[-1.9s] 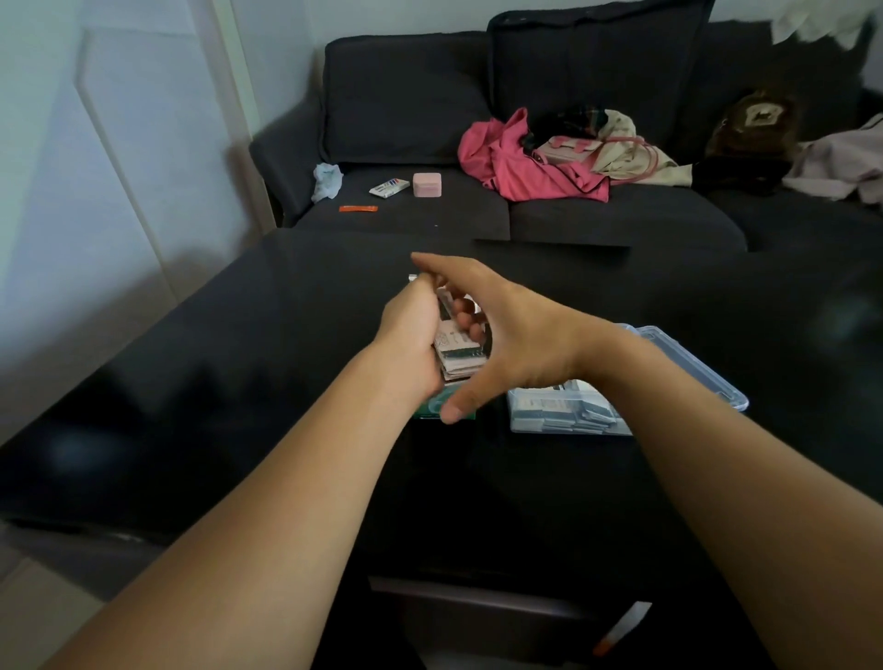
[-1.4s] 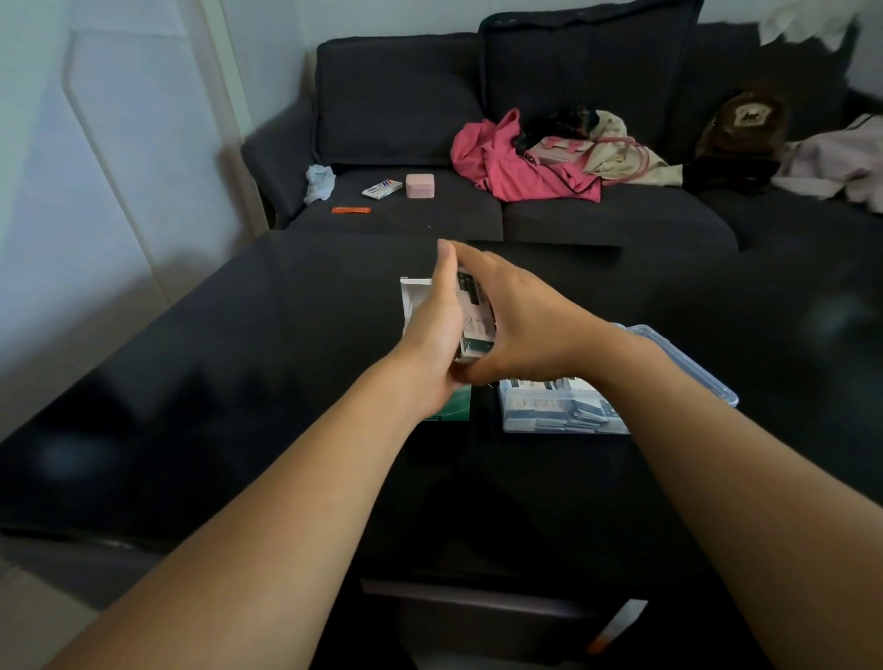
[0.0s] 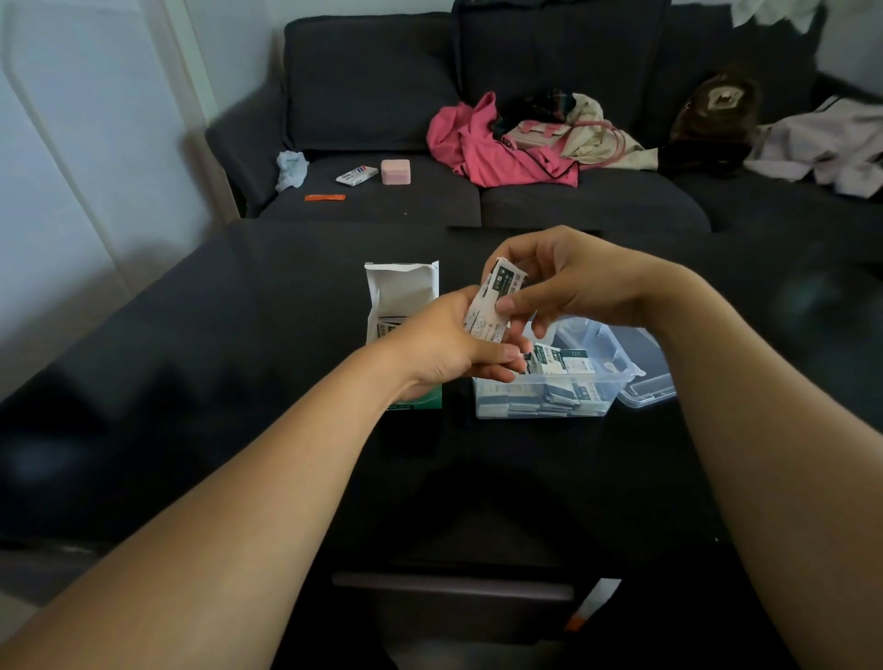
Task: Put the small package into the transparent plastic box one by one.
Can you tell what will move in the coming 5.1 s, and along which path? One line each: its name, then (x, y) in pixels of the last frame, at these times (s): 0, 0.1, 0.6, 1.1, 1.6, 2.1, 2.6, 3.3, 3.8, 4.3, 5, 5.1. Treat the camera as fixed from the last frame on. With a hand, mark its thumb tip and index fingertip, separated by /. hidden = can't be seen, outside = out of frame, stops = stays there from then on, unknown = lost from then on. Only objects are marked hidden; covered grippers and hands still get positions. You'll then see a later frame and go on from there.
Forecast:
stack of bandage packets: (494, 300) (499, 300) (531, 322) (522, 352) (520, 356) stops
white and green bandage carton: (402, 332) (402, 332) (383, 330) stops
left hand: (518, 353)/(520, 314) (520, 351)/(518, 314) (508, 330)/(499, 314) (493, 354)/(490, 362) (505, 354)/(474, 382) (516, 354)/(485, 387) (520, 354)/(492, 387) stops
right hand: (505, 307)/(489, 295) (505, 308)/(490, 296) (538, 330)/(526, 323) (527, 356)/(513, 355) (524, 368)/(513, 366) (529, 355)/(505, 325) (566, 372)/(535, 342) (555, 371)/(530, 336) (542, 368)/(521, 345) (534, 366)/(519, 343) stops

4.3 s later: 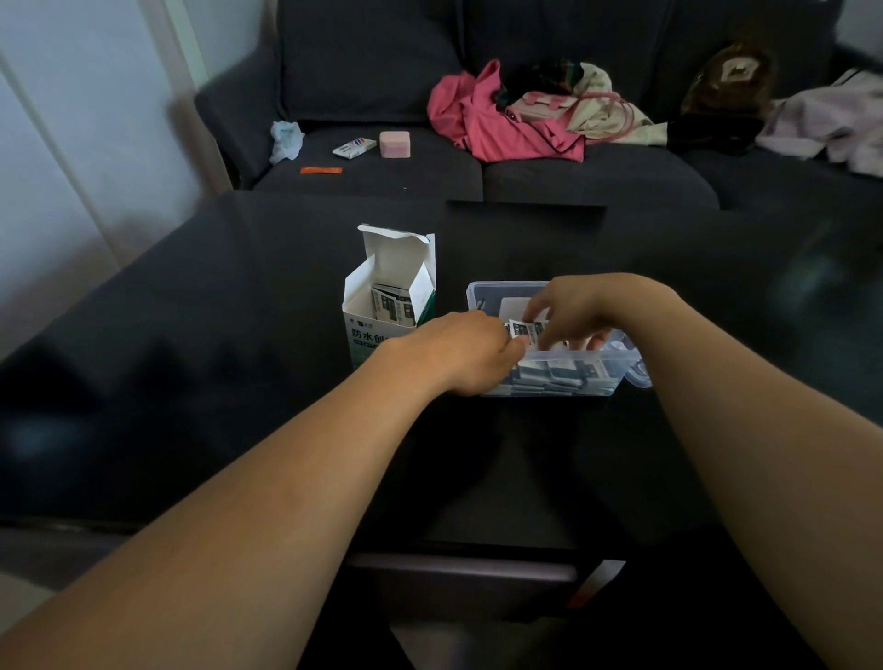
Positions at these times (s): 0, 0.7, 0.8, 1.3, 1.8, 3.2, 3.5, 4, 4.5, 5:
left hand: (525, 331)/(494, 363) (522, 327)/(497, 359) (523, 327)/(496, 359) (523, 328)/(493, 361) (523, 331)/(495, 359) (531, 335)/(504, 363) (530, 335)/(510, 355) (534, 336)/(515, 359) (535, 336)/(515, 367) (536, 337)/(521, 361)
right hand: (539, 344)/(523, 320) (535, 343)/(523, 318) (536, 343)/(524, 319) (536, 346)/(525, 330) (540, 342)/(525, 316) (533, 342)/(528, 327) (533, 333)/(526, 327) (563, 327)/(547, 307) (559, 353)/(534, 322) (552, 349)/(532, 319)

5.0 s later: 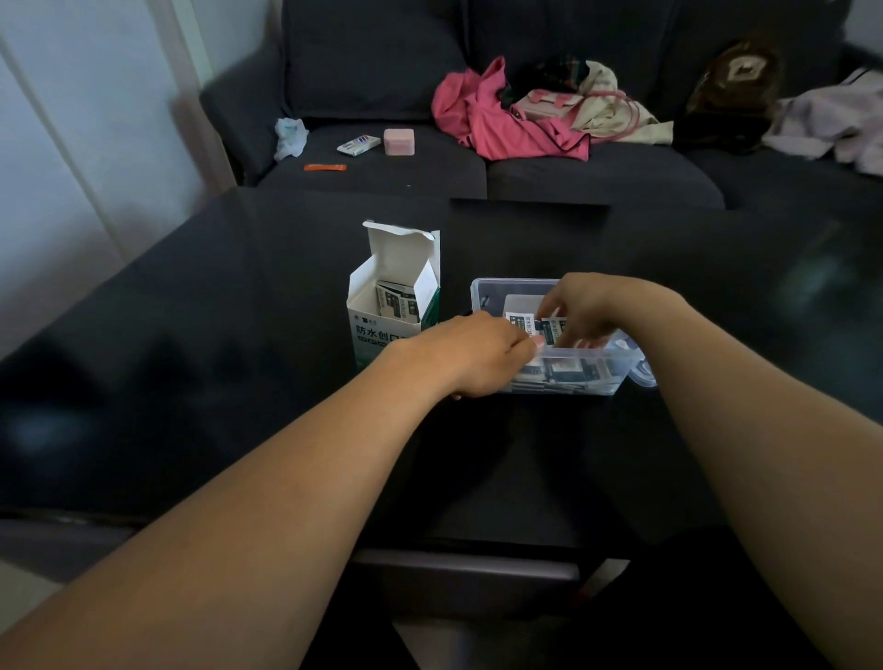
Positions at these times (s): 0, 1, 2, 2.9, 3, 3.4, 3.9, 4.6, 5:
white and green bandage carton: (393, 303) (393, 303) (393, 303) (393, 303) (393, 303) (393, 303) (393, 303) (393, 303) (400, 321)
left hand: (540, 335)/(525, 359) (543, 335)/(523, 365) (542, 330)/(519, 363) (538, 324)/(512, 353) (540, 326)/(514, 353) (539, 328)/(519, 354) (541, 326)/(517, 353) (359, 204)/(359, 184) (373, 305)/(386, 299)
right hand: (556, 347)/(536, 317) (542, 342)/(529, 310) (545, 345)/(530, 315) (555, 345)/(532, 318) (554, 347)/(533, 320) (551, 348)/(532, 319) (558, 344)/(538, 311) (421, 255)/(406, 259) (430, 293)/(416, 276)

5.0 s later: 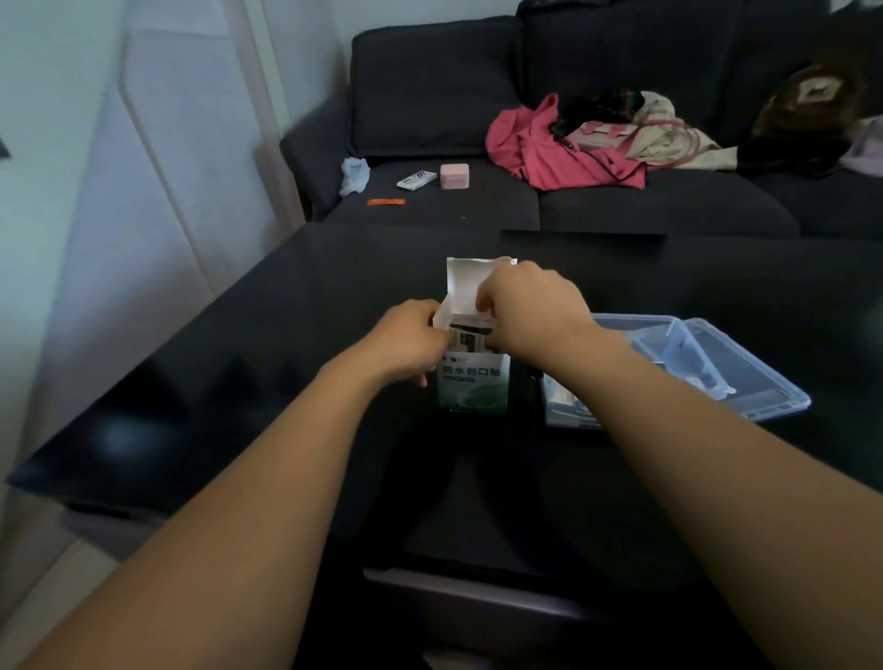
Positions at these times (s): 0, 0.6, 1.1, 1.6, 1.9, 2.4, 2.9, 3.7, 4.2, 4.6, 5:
white and green bandage carton: (472, 354) (477, 361) (479, 362) (468, 292) (452, 277) (484, 294) (497, 296) (494, 294) (483, 300) (480, 309) (471, 318)
left hand: (444, 337)/(455, 331) (457, 349)/(456, 329) (462, 364)/(480, 317) (452, 317)/(463, 257) (443, 310)/(445, 258) (467, 334)/(477, 286) (478, 342)/(491, 297) (471, 341)/(482, 295) (462, 339)/(474, 300) (454, 337)/(471, 297) (447, 332)/(463, 299)
right hand: (499, 327)/(485, 310) (501, 335)/(480, 322) (484, 367)/(476, 348) (478, 325)/(462, 288) (473, 310)/(467, 268) (473, 338)/(464, 306) (478, 340)/(485, 329) (469, 332)/(479, 308) (473, 322)/(465, 309) (477, 326)/(460, 311) (471, 321)/(454, 323)

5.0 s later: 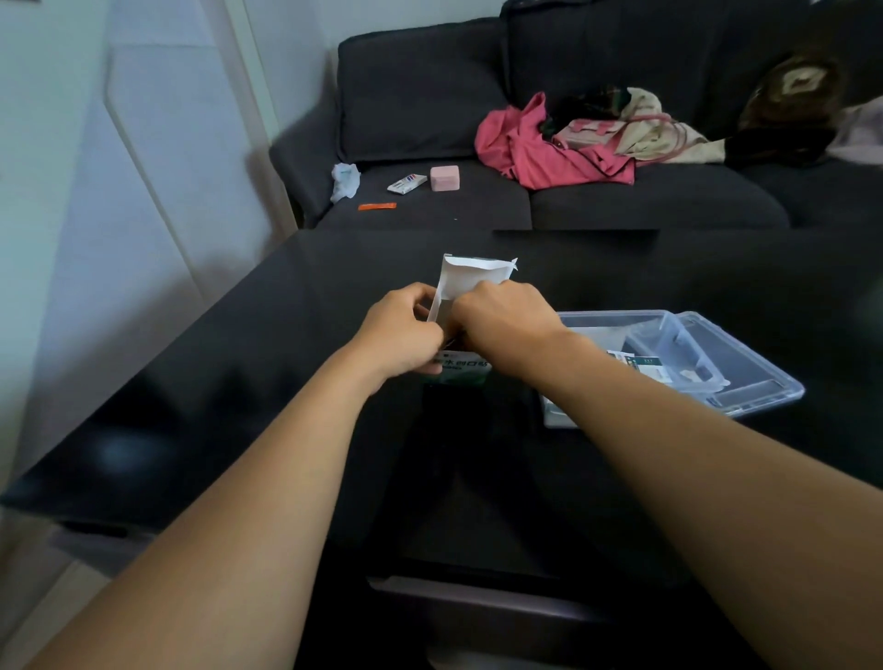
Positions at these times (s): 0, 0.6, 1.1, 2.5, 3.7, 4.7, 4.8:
white and green bandage carton: (462, 321) (458, 335) (464, 337) (467, 363) (444, 312) stops
stack of bandage packets: hidden (470, 332) (461, 311) (438, 313) (479, 275) (493, 327) (497, 335)
left hand: (439, 335)/(454, 302) (435, 315)/(447, 296) (475, 328)/(458, 304) (426, 287)/(413, 296) (397, 263)/(401, 263) (536, 338)/(534, 327) (522, 326)/(534, 312)
right hand: (463, 324)/(447, 326) (481, 324)/(467, 327) (474, 325)/(473, 337) (472, 315)/(454, 307) (511, 258)/(504, 235) (480, 275)/(467, 265) (470, 268)/(460, 259)

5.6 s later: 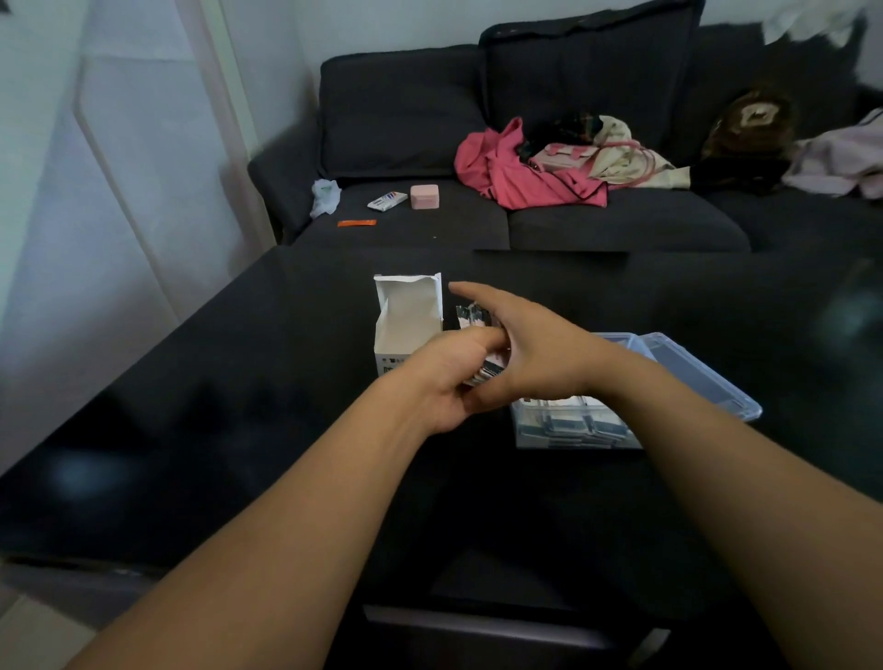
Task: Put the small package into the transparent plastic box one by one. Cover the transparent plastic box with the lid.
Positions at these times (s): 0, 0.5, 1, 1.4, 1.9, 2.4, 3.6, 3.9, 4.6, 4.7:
stack of bandage packets: (480, 341) (493, 314) (510, 315) (512, 328) (563, 329) (532, 374) (528, 385) stops
transparent plastic lid: (693, 377) (693, 377) (693, 377) (693, 377) (693, 377) (693, 377) (693, 377) (693, 377) (674, 384) (680, 362)
left hand: (512, 343)/(527, 346) (507, 354)/(518, 352) (526, 356)/(514, 335) (530, 372)/(514, 331) (514, 315)/(496, 316) (522, 378)/(506, 351) (518, 382)/(502, 350) stops
right hand: (468, 401)/(448, 283) (479, 292)/(479, 305) (504, 306)/(492, 314) (502, 341)/(497, 337) (564, 326)/(555, 324) (525, 381)/(517, 375) (534, 362)/(523, 339) (538, 354)/(531, 355) (652, 404)/(698, 368) (656, 382)/(714, 354)

